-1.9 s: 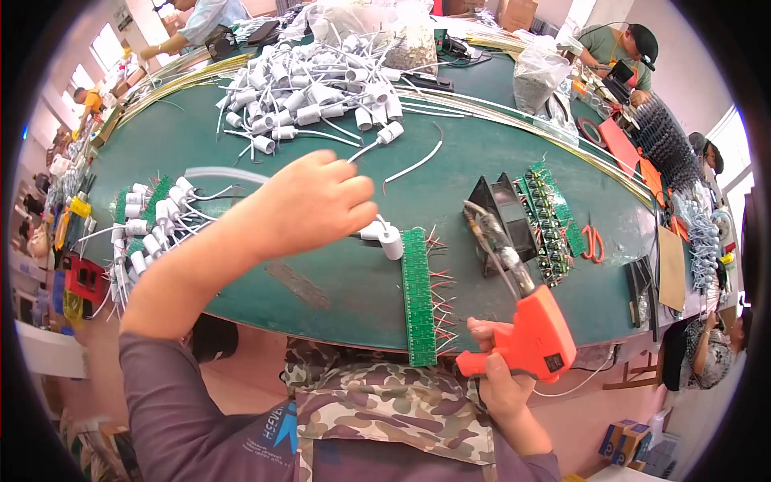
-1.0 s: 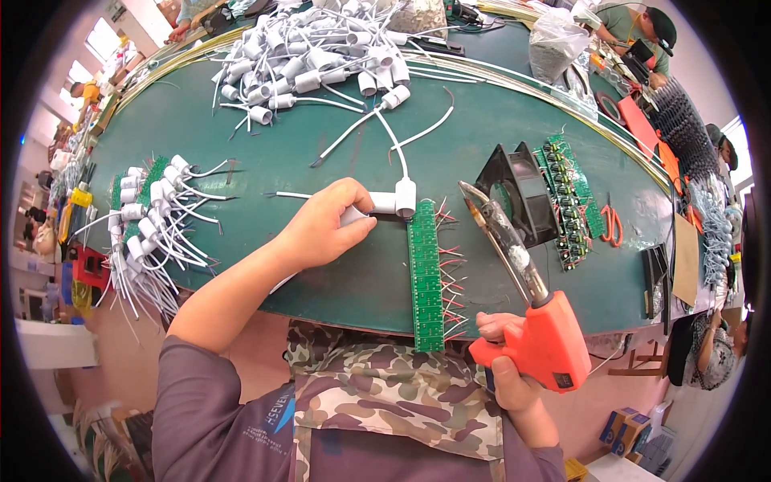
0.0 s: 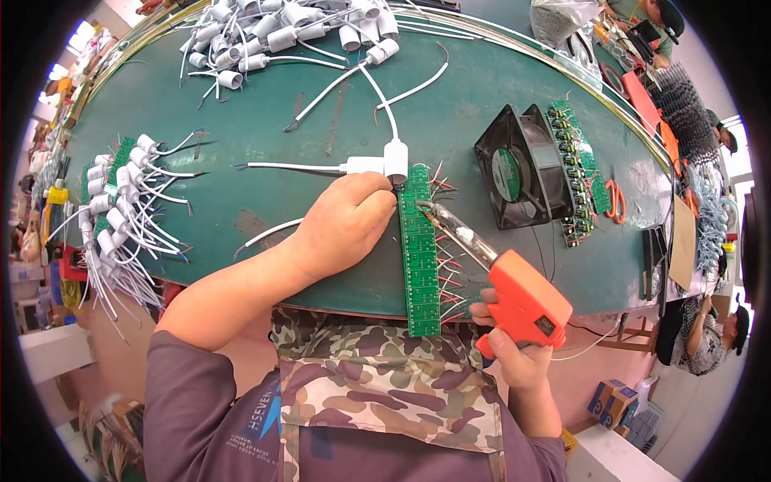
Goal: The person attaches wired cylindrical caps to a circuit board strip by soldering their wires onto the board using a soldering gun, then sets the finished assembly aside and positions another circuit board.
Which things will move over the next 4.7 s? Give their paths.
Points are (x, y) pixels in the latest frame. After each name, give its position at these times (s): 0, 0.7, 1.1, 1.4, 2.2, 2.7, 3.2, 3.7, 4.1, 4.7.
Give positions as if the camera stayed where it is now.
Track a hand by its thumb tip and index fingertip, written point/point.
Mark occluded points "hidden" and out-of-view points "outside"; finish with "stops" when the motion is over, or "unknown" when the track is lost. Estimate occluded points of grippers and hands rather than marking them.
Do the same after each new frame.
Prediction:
orange soldering gun: (520, 293) (499, 288) (493, 286) (491, 287) (511, 294) (504, 294) (500, 293) (496, 288) (494, 285) (490, 286)
right hand: (492, 336)/(501, 289) (476, 327)/(489, 293) (469, 327)/(484, 290) (469, 328)/(485, 289) (483, 329)/(499, 302) (479, 331)/(501, 291) (475, 330)/(497, 288) (473, 325)/(490, 290) (472, 322)/(491, 287) (471, 323)/(496, 283)

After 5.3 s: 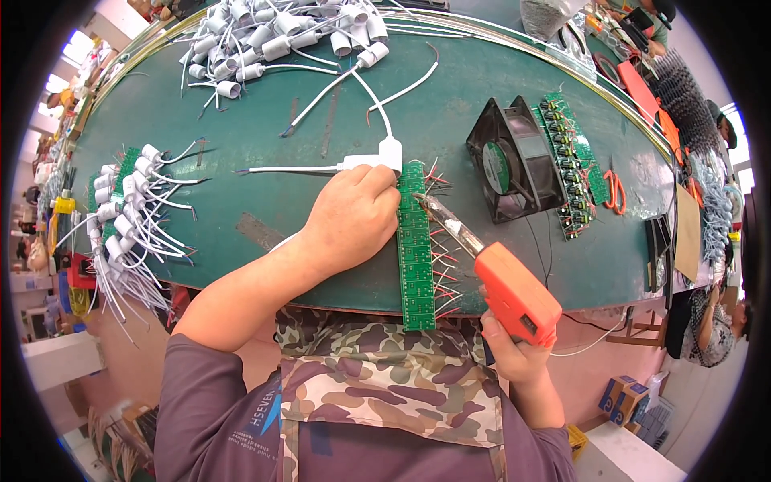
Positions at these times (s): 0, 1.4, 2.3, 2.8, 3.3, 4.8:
orange soldering gun: (510, 286) (534, 286) (563, 265) (578, 270) (553, 284) (540, 291)
white cylindrical cap with wire: (373, 54) (373, 54) (311, 69) (201, 60) (374, 228) (381, 225)
left hand: (386, 210)/(382, 208) (321, 84)/(322, 71) (309, 85)/(309, 61) (214, 70)/(195, 45) (390, 234)/(400, 223) (400, 232)/(400, 231)
right hand: (483, 321)/(500, 293) (505, 326)/(514, 292) (540, 317)/(527, 269) (509, 310)/(534, 267) (510, 330)/(514, 276) (498, 321)/(508, 283)

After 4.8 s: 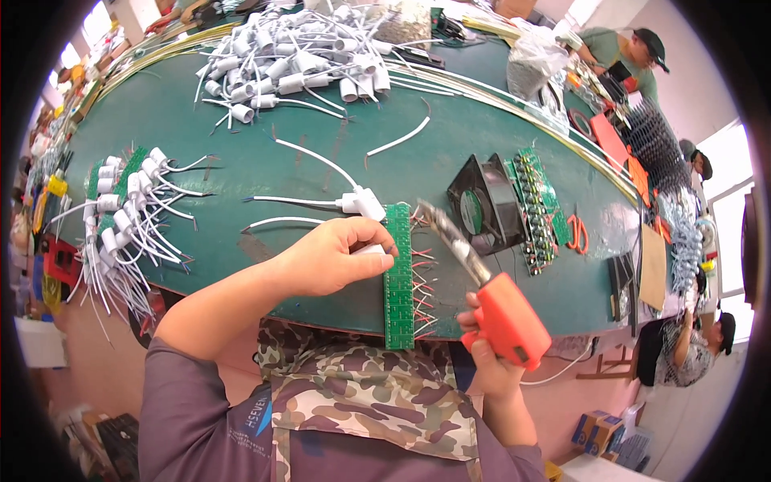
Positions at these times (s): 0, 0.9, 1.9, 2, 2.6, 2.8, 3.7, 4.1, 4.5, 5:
orange soldering gun: (506, 313) (498, 270) (512, 318) (512, 318) (506, 317) (506, 317) (508, 317) (535, 318) (549, 333) (530, 341)
white cylindrical cap with wire: (359, 228) (359, 228) (359, 228) (359, 228) (359, 228) (359, 228) (355, 230) (381, 231) (397, 217) (399, 212)
white cylindrical cap with wire: (369, 254) (417, 290) (368, 256) (368, 256) (362, 260) (355, 264) (351, 270) (351, 270) (351, 270) (357, 275)
left hand: (386, 260)/(385, 260) (418, 296)/(419, 269) (361, 265)/(375, 247) (362, 263)/(375, 246) (354, 272)/(370, 252) (348, 275)/(358, 244) (323, 233)/(330, 213) (356, 234)/(361, 230) (402, 181)/(402, 181) (356, 297)/(376, 264)
right hand: (469, 340)/(478, 308) (441, 300)/(456, 276) (467, 346)/(475, 320) (466, 346)/(474, 320) (462, 345)/(470, 320) (462, 345)/(470, 320) (465, 345)/(474, 319) (487, 343)/(499, 316) (498, 352)/(511, 327) (478, 353)/(482, 332)

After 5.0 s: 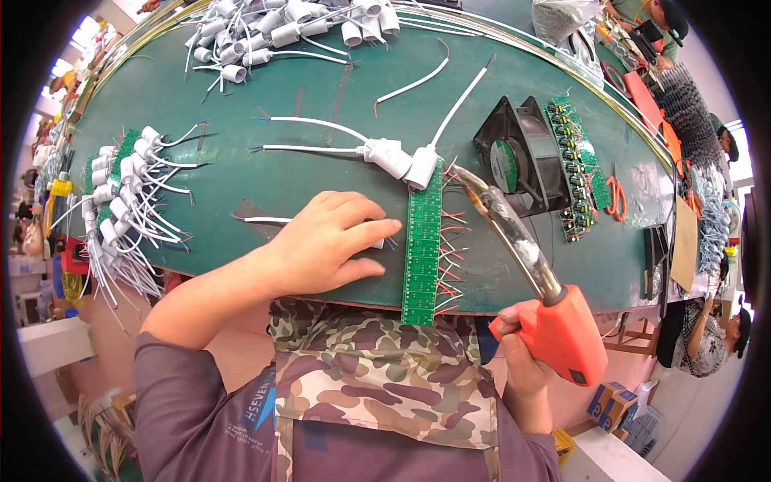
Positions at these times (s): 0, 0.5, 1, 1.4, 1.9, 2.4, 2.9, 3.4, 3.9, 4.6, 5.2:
orange soldering gun: (564, 328) (547, 319) (525, 296) (510, 297) (503, 297) (500, 296) (514, 298) (529, 303) (522, 302) (513, 303) (512, 302)
white cylindrical cap with wire: (372, 240) (370, 218) hidden hidden hidden hidden hidden hidden hidden hidden hidden
left hand: (371, 266)/(393, 229) (384, 216)/(386, 207) (394, 213)/(401, 204) (396, 213)/(396, 210) stops
right hand: (506, 337)/(512, 312) (489, 333)/(494, 314) (490, 334)/(500, 292) (481, 332)/(489, 299) (475, 332)/(484, 308) (473, 334)/(485, 306) (485, 333)/(496, 308) (495, 331)/(498, 315) (489, 334)/(497, 317) (482, 334)/(499, 304) (480, 332)/(497, 304)

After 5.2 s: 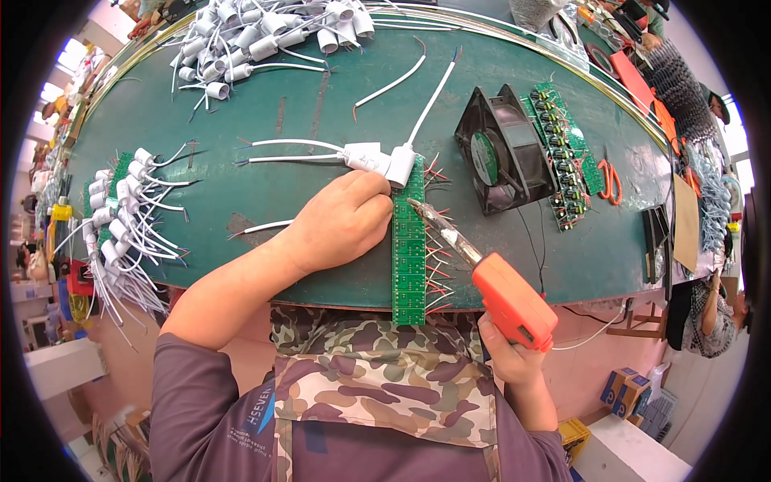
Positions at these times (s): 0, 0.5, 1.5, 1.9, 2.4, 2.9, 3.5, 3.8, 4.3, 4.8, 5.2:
orange soldering gun: (508, 295) (497, 292) (501, 293) (518, 295) (520, 296) (529, 295) (532, 301) (517, 298) (551, 276) (520, 198) (517, 203)
white cylindrical cap with wire: (237, 74) (237, 74) (237, 74) (237, 74) (237, 74) (237, 74) (220, 86) (225, 80) (297, 191) (437, 272) (436, 267)
left hand: (383, 216)/(381, 211) (383, 216)/(381, 211) (385, 217)/(381, 212) (386, 217)/(381, 212) (384, 218)/(383, 210) (347, 210)/(367, 197) (274, 73)/(254, 68) (241, 87)/(238, 81) (276, 227)/(270, 228) (383, 284)/(402, 286) (386, 282)/(403, 280)
right hand: (478, 328)/(493, 298) (474, 328)/(486, 298) (479, 327)/(489, 301) (487, 328)/(495, 312) (490, 330)/(498, 310) (499, 325)/(510, 296) (498, 330)/(510, 302) (490, 328)/(502, 304) (512, 332)/(505, 279) (456, 265)/(476, 213) (456, 261)/(475, 213)

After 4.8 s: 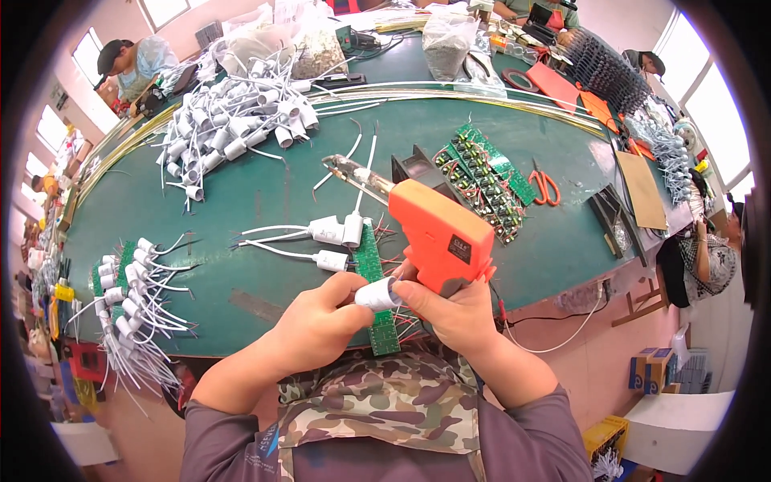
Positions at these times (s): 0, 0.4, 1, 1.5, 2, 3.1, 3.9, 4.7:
orange soldering gun: (436, 229) (435, 233) (422, 246) (445, 227) (421, 240) (484, 305) (466, 323) (456, 328)
white cylindrical cap with wire: (378, 295) (379, 293) (370, 288) (365, 287) (357, 296) hidden hidden hidden
left hand: (355, 323)/(367, 320) (359, 323)/(370, 317) (400, 298)/(396, 266) (381, 293)/(383, 268) (379, 304)/(374, 286) (347, 282)/(348, 276) stops
right hand: (400, 292)/(406, 250) (400, 289)/(406, 250) (403, 270)/(417, 246) (407, 276)/(418, 241) (391, 288)/(399, 258) (460, 350)/(460, 309) (454, 359)/(450, 331) (446, 361)/(450, 328)

